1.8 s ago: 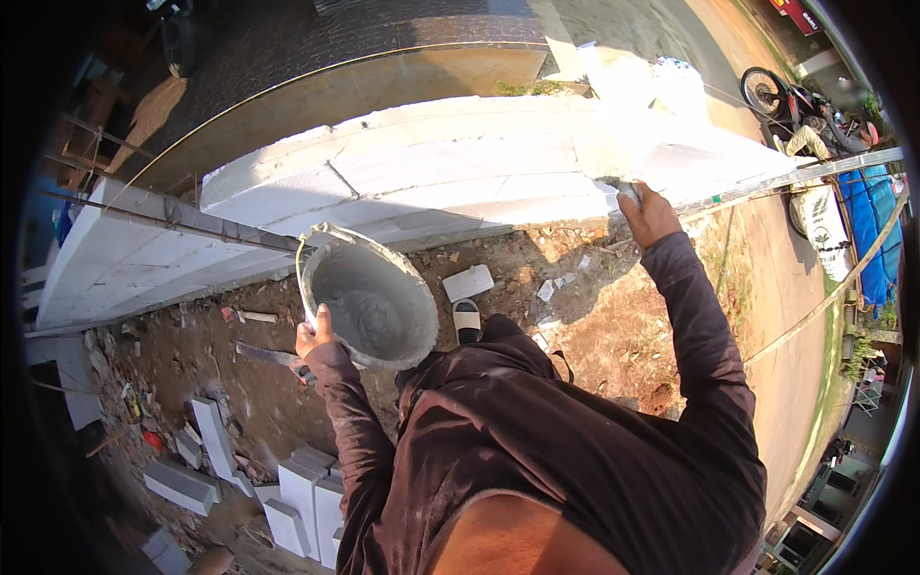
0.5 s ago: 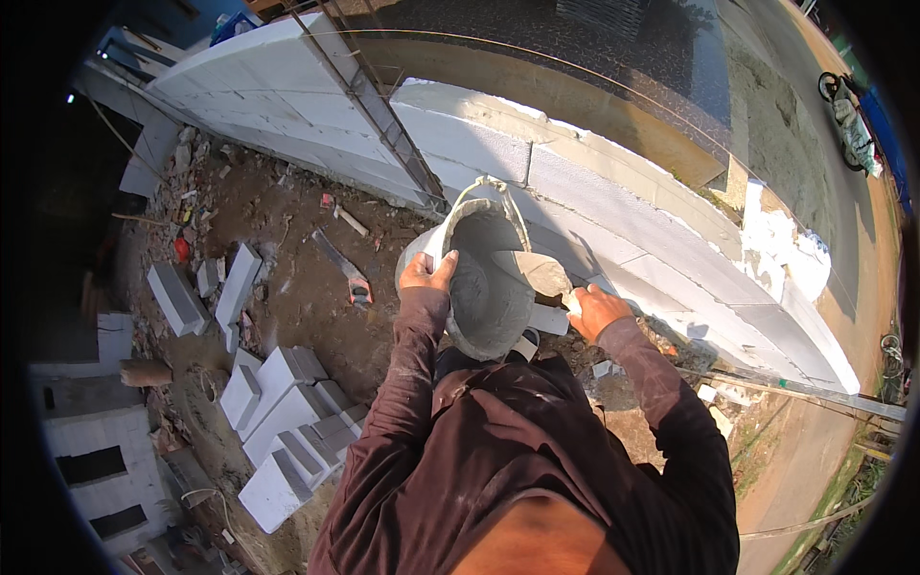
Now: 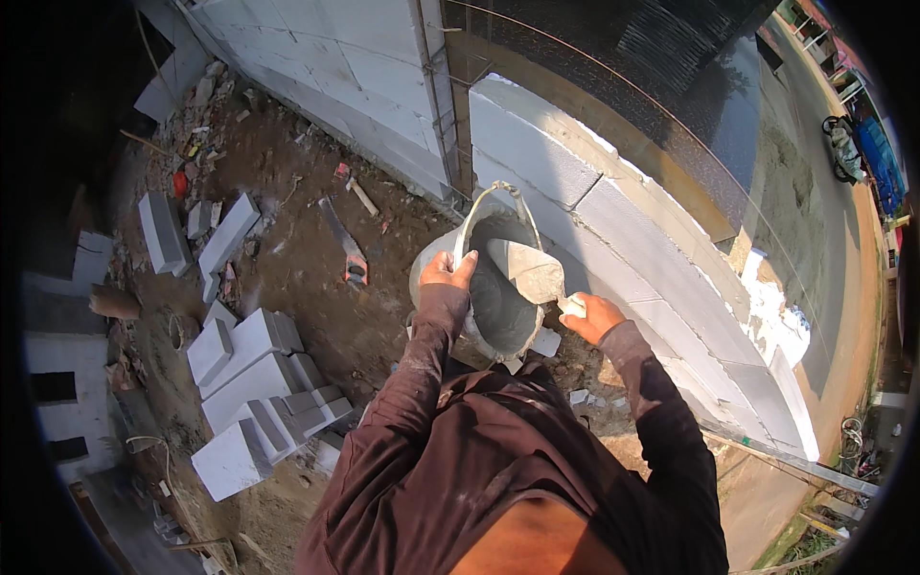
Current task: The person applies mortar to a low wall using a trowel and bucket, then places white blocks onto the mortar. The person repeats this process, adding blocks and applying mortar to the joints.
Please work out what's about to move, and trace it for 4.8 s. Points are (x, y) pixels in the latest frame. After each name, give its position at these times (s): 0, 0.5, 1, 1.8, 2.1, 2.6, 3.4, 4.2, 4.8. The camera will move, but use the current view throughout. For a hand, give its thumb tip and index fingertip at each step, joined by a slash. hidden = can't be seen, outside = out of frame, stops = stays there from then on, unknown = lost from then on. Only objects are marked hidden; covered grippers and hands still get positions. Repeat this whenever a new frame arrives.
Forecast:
gray mortar bucket: (482, 285) (442, 252) (383, 227) (413, 257) (433, 249) (433, 249) (433, 249) hidden hidden
masonry trowel: (532, 273) (498, 268) (554, 101) (479, 244) (463, 255) (451, 260) (451, 260) hidden hidden
speckled white concrete block: (230, 460) (230, 460) (230, 460) (230, 460) (230, 460) (230, 460) (230, 460) (233, 466) (203, 447)
left hand: (476, 255)/(461, 273) (444, 227)/(430, 243) (377, 215)/(362, 233) (407, 251)/(405, 259) (431, 271)/(431, 279) (396, 349)/(395, 354) (440, 446)/(450, 456) (281, 484)/(292, 478) (237, 457)/(249, 463)
right hand: (565, 321)/(573, 312) (538, 316)/(540, 313) (587, 160)/(600, 139) (499, 280)/(508, 278) (477, 280)/(487, 279) (460, 276)/(472, 273) (415, 228)/(424, 220) (240, 418)/(244, 403) (224, 417)/(236, 402)

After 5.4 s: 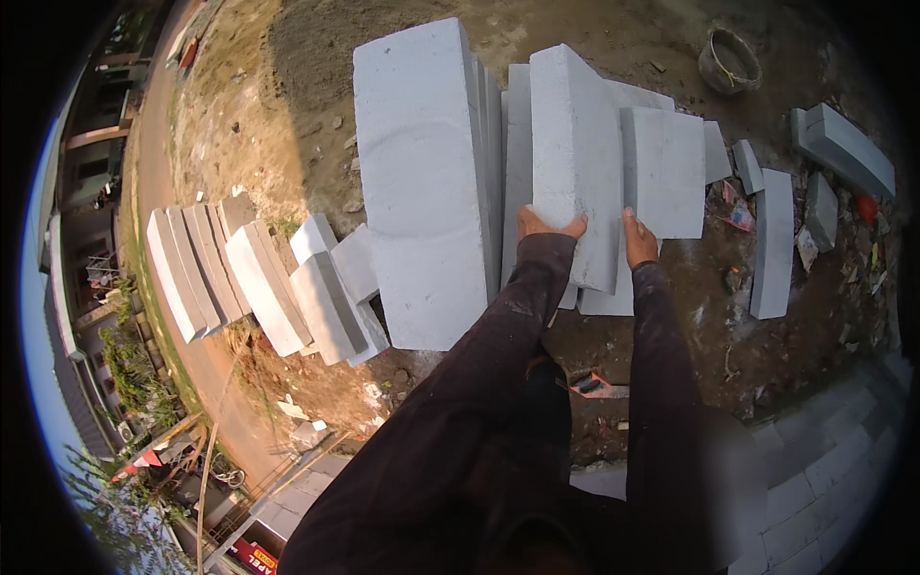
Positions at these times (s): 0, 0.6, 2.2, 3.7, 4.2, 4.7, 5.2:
speckled white concrete block: (575, 165) (620, 192) (640, 190) stops
white concrete block: (417, 187) (417, 187) (377, 164) outside outside outside outside
left hand: (582, 226)/(540, 217) (451, 266)/(404, 246) (343, 394)/(344, 392) (404, 550)/(404, 539) outside outside outside
right hand: (628, 210)/(626, 220) (633, 235)/(656, 240) (393, 267)/(430, 219) outside outside outside outside

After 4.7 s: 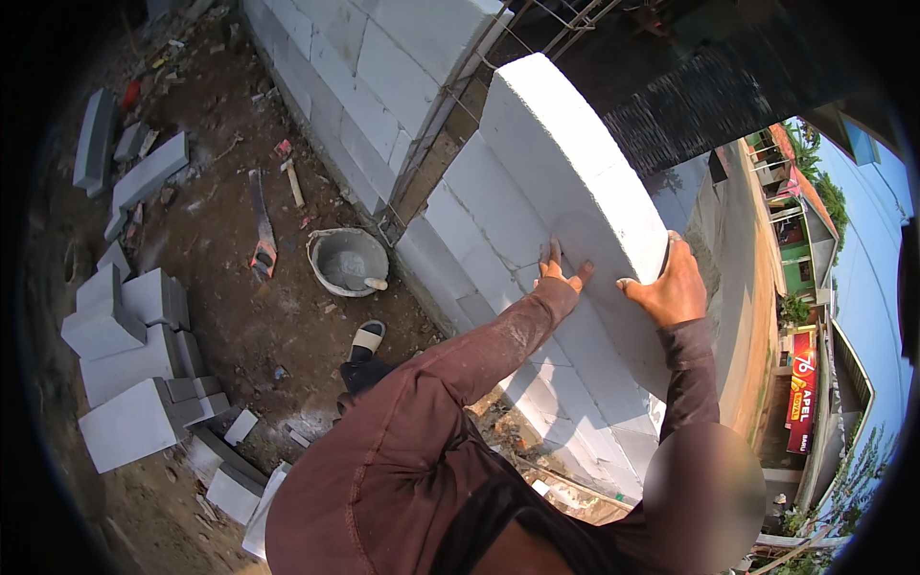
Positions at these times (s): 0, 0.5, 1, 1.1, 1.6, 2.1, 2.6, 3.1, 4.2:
white concrete block: (578, 201) (572, 197) (566, 202) (572, 202) (588, 187) (609, 224) (605, 235) (608, 241) (595, 238)
left hand: (589, 266)/(551, 238) (584, 266)/(546, 239) (581, 272)/(545, 240) (582, 268)/(545, 241) (513, 151)/(478, 119) (505, 117)/(473, 100) (496, 108)/(459, 98) (498, 109)/(464, 100) (467, 100)/(447, 93)
right hand: (632, 284)/(674, 235) (624, 277)/(663, 230) (620, 282)/(662, 230) (626, 276)/(667, 224) (642, 259)/(673, 222) (664, 384)/(690, 386) (630, 371)/(640, 358) (625, 378)/(634, 371) (618, 379)/(628, 371)

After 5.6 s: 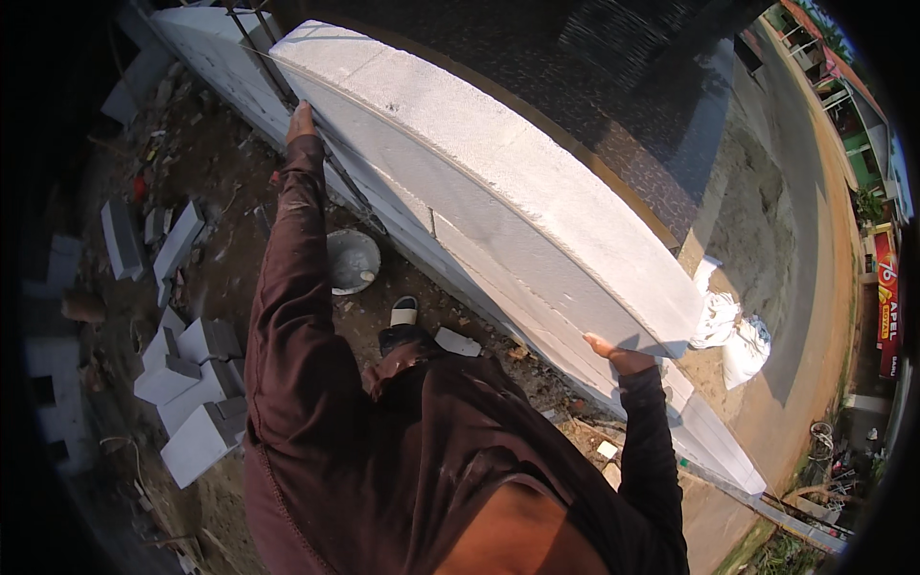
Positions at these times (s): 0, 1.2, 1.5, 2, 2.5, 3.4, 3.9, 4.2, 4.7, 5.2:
white concrete block: (500, 172) (507, 188) (504, 186) (495, 181) (477, 160) (491, 149) (581, 261) stops
left hand: (299, 102)/(302, 105) (303, 95)/(303, 103) (298, 99)/(302, 104) (286, 107)/(308, 103) (282, 122)/(316, 116) (335, 398)/(336, 403) (284, 428)/(291, 436) (286, 452)/(295, 458) (297, 460)/(310, 465) (329, 458)/(335, 464)
right hand: (588, 348)/(609, 328) (590, 342)/(617, 345) (586, 342)/(619, 341) (593, 346)/(615, 341) (600, 346)/(620, 321) (612, 322)/(643, 297) (553, 391)/(557, 404) (491, 385)/(507, 384) (361, 262)/(371, 245) (369, 277)/(381, 267)

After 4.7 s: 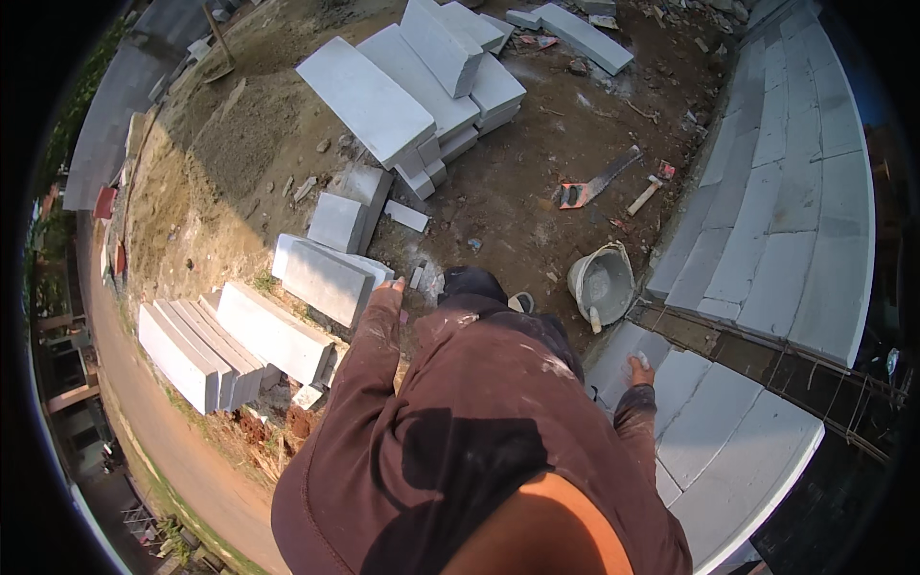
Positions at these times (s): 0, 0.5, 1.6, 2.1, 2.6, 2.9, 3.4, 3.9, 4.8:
gray mortar bucket: (602, 283) (602, 283) (602, 283) (583, 289) (532, 329) (533, 386) (515, 496) (503, 534) (507, 508)
masonry trowel: (595, 306) (595, 306) (597, 302) (594, 319) (533, 360) (488, 407) (485, 483) (474, 546) outside
left hand: (401, 278)/(393, 284) (405, 304)/(394, 301) (574, 282)/(555, 269) (575, 286)/(569, 281) (542, 330)/(533, 312) (536, 373)/(531, 358) (518, 508)/(521, 493) (510, 537)/(514, 530) (511, 508)/(510, 500)
right hand: (629, 356)/(637, 353) (616, 366)/(620, 370) (588, 329)/(583, 344) (561, 356)/(562, 361) (495, 380)/(511, 376) (443, 437)/(465, 432) (459, 485)/(466, 486) (437, 552)/(442, 543) outside

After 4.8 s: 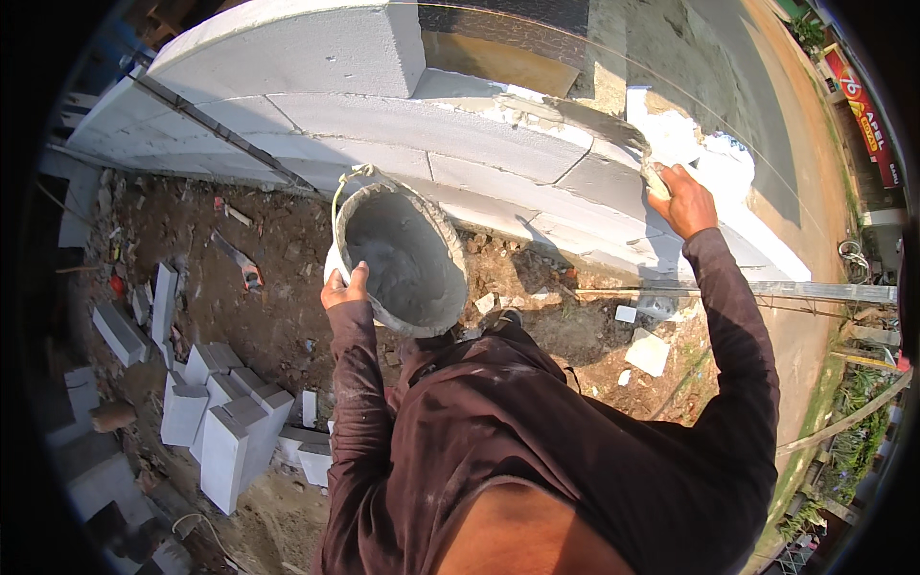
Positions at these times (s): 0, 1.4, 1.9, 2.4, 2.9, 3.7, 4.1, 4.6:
gray mortar bucket: (398, 259) (520, 241) (517, 248) (546, 254) (536, 254) (500, 253) (467, 248) (421, 255)
masonry trowel: (611, 132) (630, 127) (685, 171) (548, 293) (634, 205) (719, 199) (702, 198) (629, 169)
left hand: (362, 266)/(359, 271) (489, 243)/(484, 244) (490, 247)/(483, 255) (541, 261)/(521, 274) (503, 257)/(500, 260) (460, 254)/(456, 249) (427, 244)/(424, 243) (386, 253)/(384, 255)
right hand: (656, 197)/(659, 170) (674, 199)/(675, 175) (712, 237)/(715, 211) (582, 299)/(582, 293) (687, 262)/(681, 248) (728, 257)/(738, 237) (702, 259)/(716, 249) (620, 243)/(643, 221)

